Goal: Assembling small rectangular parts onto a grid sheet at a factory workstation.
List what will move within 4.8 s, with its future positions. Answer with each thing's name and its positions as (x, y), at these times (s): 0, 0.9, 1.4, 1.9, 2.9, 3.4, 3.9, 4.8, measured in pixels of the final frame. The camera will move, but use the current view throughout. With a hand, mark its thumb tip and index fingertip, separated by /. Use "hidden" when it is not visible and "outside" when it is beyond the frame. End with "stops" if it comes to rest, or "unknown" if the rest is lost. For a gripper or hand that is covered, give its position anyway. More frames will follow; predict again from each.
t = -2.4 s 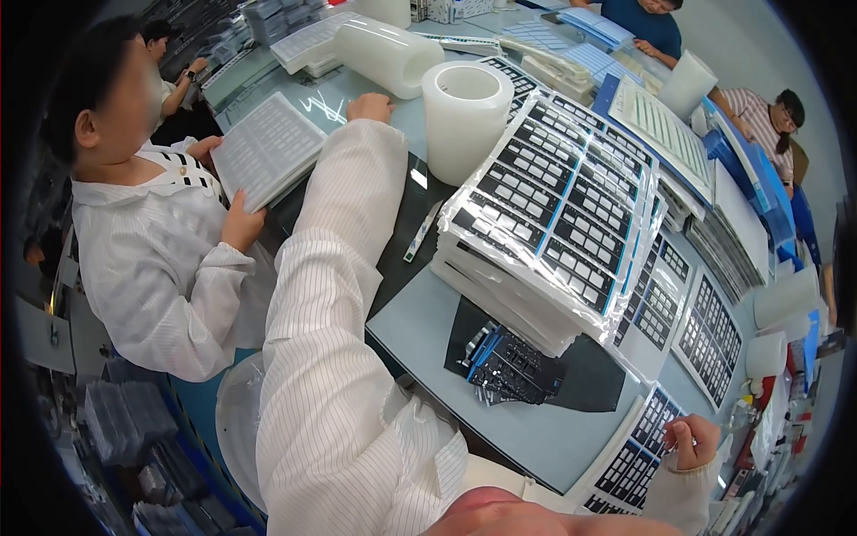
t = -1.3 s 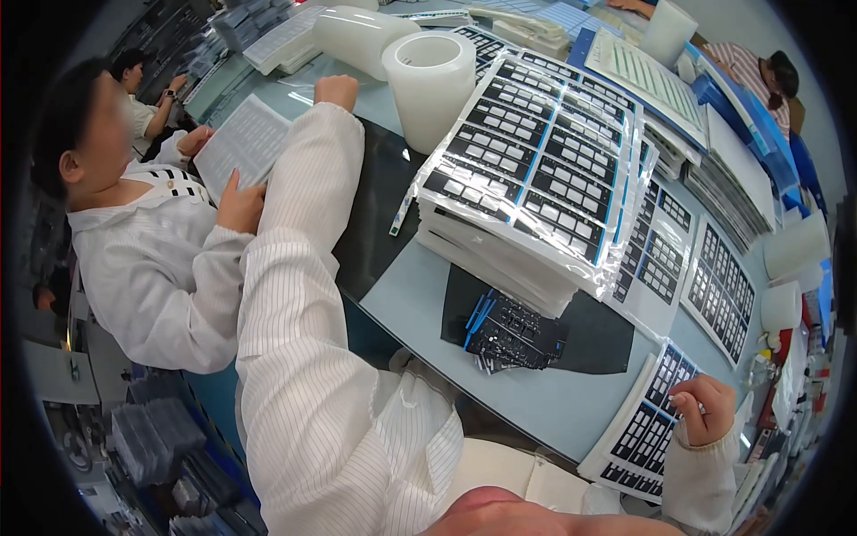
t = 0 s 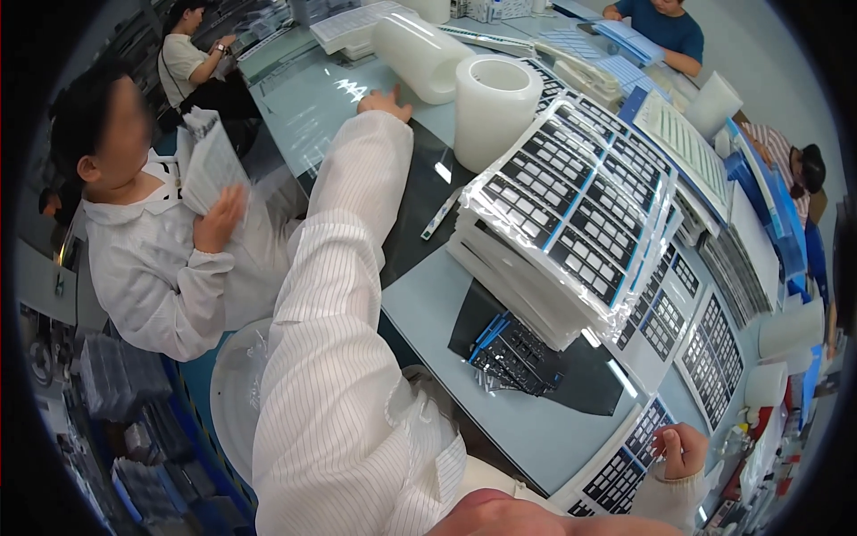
left hand: (408, 107)/(395, 87) (409, 107)/(391, 93) (410, 111)/(386, 100) (424, 148)/(404, 140) (615, 414)/(627, 395) (626, 412)/(630, 390) (627, 422)/(634, 402) (619, 430)/(602, 435)
right hand: (670, 430)/(660, 440) (675, 430)/(663, 439) (678, 422)/(664, 433) (678, 451)/(670, 458) (694, 463)/(696, 460) (693, 447)/(695, 441) (696, 450)/(692, 448) (679, 488)/(673, 498)

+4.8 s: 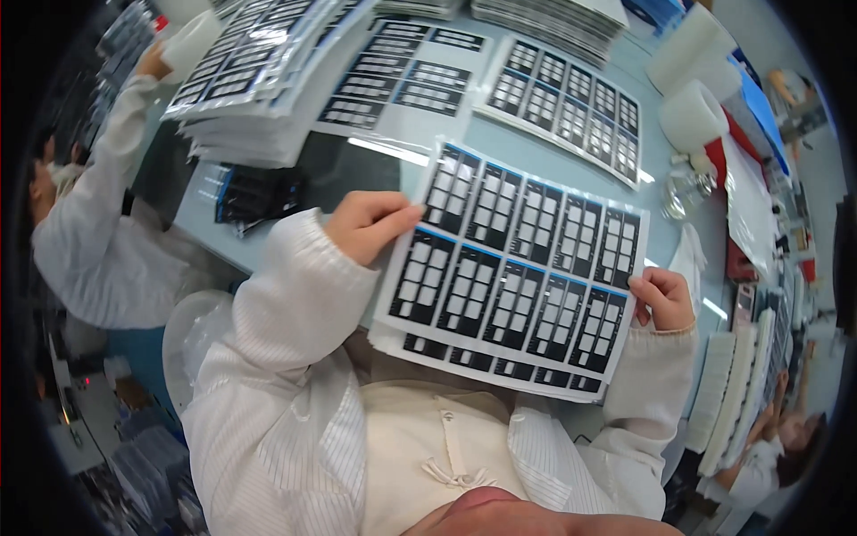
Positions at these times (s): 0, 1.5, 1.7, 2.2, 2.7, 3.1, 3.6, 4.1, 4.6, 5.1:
backing sheet with grid of black panels: (516, 261) (517, 275) (512, 276) (508, 282) (507, 277) (503, 283) (504, 286) (507, 282) (511, 283) (515, 284)
black panel with blue stripe: (536, 221) (555, 251) (549, 253) (520, 247) (515, 239) (518, 239) (520, 240) (524, 236) (528, 237) (532, 238)
left hand: (420, 213)/(414, 233) (393, 242)/(372, 251) (391, 241)/(369, 250) (372, 238)/(350, 245) (371, 227)/(357, 239) (365, 219)/(344, 239) (368, 219)/(345, 240) (372, 215)/(354, 237) stops
right hand: (635, 280)/(637, 300) (644, 332)/(638, 324) (643, 334)/(637, 326) (632, 333)/(631, 331) (632, 331)/(631, 330) (632, 320)/(634, 332) stops

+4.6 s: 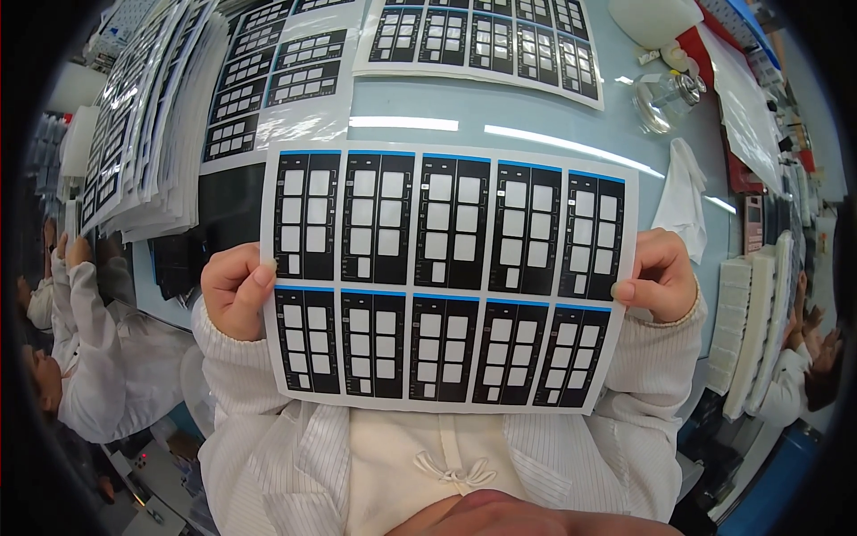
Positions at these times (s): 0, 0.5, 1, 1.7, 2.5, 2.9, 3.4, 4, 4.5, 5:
backing sheet with grid of black panels: (446, 284) (448, 285) (457, 272) stops
black panel with blue stripe: (451, 222) (456, 224) (461, 219) (452, 221) (374, 185) (165, 257) (180, 260) stops
left hand: (264, 268)/(268, 289) (264, 276)/(265, 295) (302, 264)/(278, 262) (432, 266)/(489, 167) (352, 251)/(361, 112) (168, 271)/(134, 260) (245, 271)/(234, 279) (295, 281)/(285, 294) (284, 266)/(283, 285) (278, 268)/(272, 287)
right hand: (620, 294)/(622, 300) (622, 298)/(622, 302) (598, 281)/(609, 294) (591, 279)/(602, 293) (598, 258)/(604, 271) (606, 255)/(618, 268) (605, 259)/(616, 272) (615, 268)/(626, 283) (615, 277)/(621, 291) (615, 275)/(623, 292)

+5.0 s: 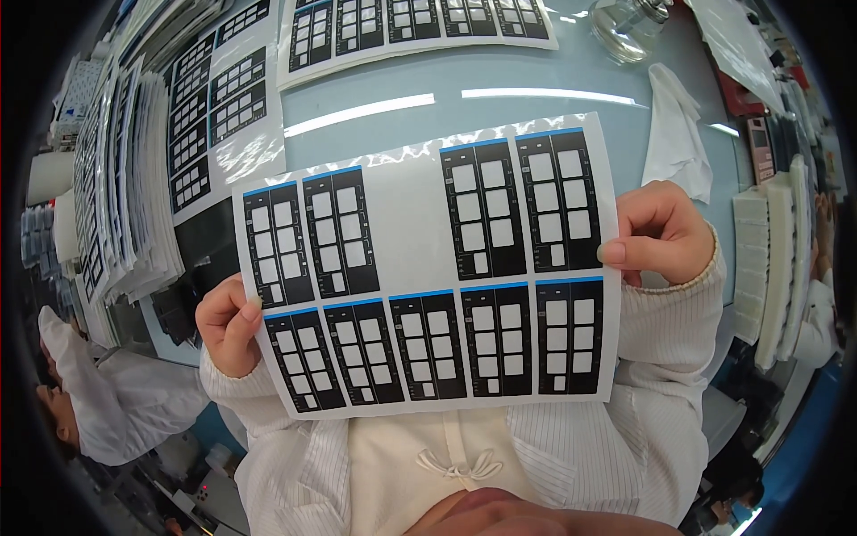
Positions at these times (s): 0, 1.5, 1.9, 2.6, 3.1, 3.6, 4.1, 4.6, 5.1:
backing sheet with grid of black panels: (419, 284) (426, 287) (425, 286) (423, 277) (426, 265) stops
left hand: (251, 306)/(253, 323) (270, 310)/(269, 323) (269, 309)/(268, 322) (283, 331)/(275, 336) (265, 317)/(265, 326) (265, 314)/(265, 326) (255, 313)/(260, 326) (257, 309)/(260, 324) (251, 303)/(253, 322)
right hand: (608, 255)/(622, 271) (638, 246)/(640, 259) (637, 239)/(639, 256) (604, 261)/(613, 276) (619, 222)/(633, 246) (618, 230)/(631, 250) (611, 236)/(623, 257) (607, 244)/(622, 264) (601, 241)/(617, 267)

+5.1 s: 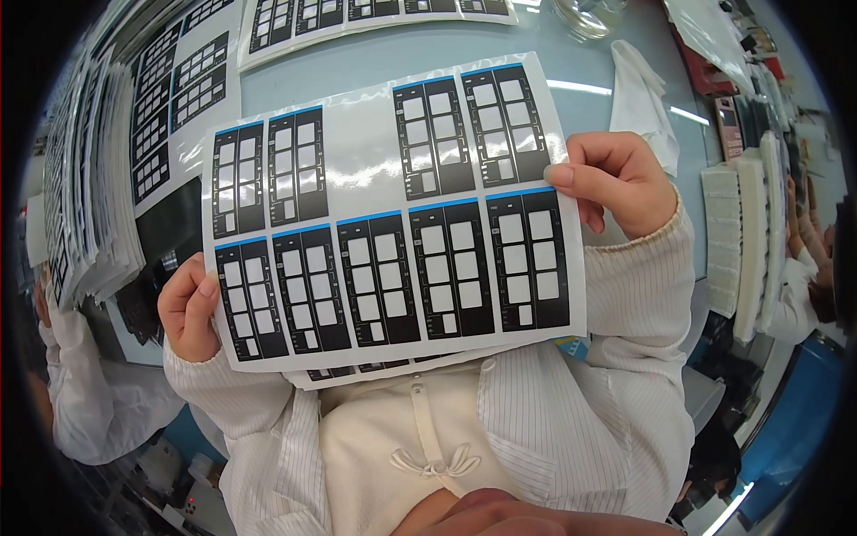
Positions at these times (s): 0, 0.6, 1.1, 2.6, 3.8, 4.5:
backing sheet with grid of black panels: (371, 214) (367, 215) (375, 214) (399, 211) stops
left hand: (207, 280)/(211, 302) (205, 279)/(210, 299) (208, 279)/(217, 298) (229, 290)/(231, 313) (229, 302)/(234, 318) (227, 301)/(233, 310)
right hand: (552, 172)/(574, 201) (549, 167)/(573, 194) (558, 163)/(579, 186) (586, 153)/(598, 168) stops

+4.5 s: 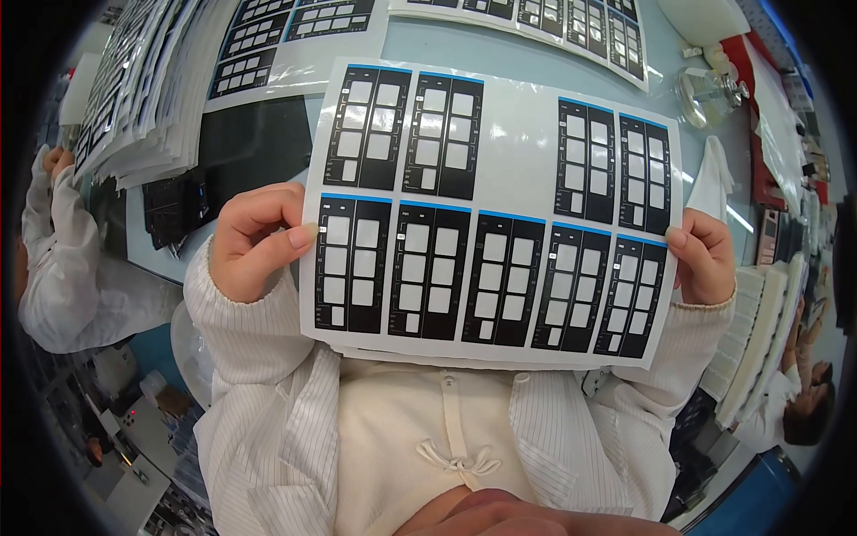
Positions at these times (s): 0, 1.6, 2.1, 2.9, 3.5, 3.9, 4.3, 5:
backing sheet with grid of black panels: (509, 214) (502, 243) (494, 240) stops
black panel with blue stripe: (328, 23) (328, 23) (328, 23) (328, 23) (328, 23) (329, 14) outside (283, 55)
left hand: (304, 237)/(302, 248) (308, 254)/(289, 262) (319, 226)/(294, 249) (357, 100)/(369, 68) (364, 104)/(371, 70) (365, 104)/(372, 69) (357, 101)/(371, 71) (257, 93)/(372, 64)
right hand: (673, 232)/(672, 248) (662, 265)/(671, 278) (658, 233)/(675, 265) (536, 26)/(547, 10) (376, 31)/(368, 1) (377, 21)/(373, 9) outside (314, 147)/(315, 127)

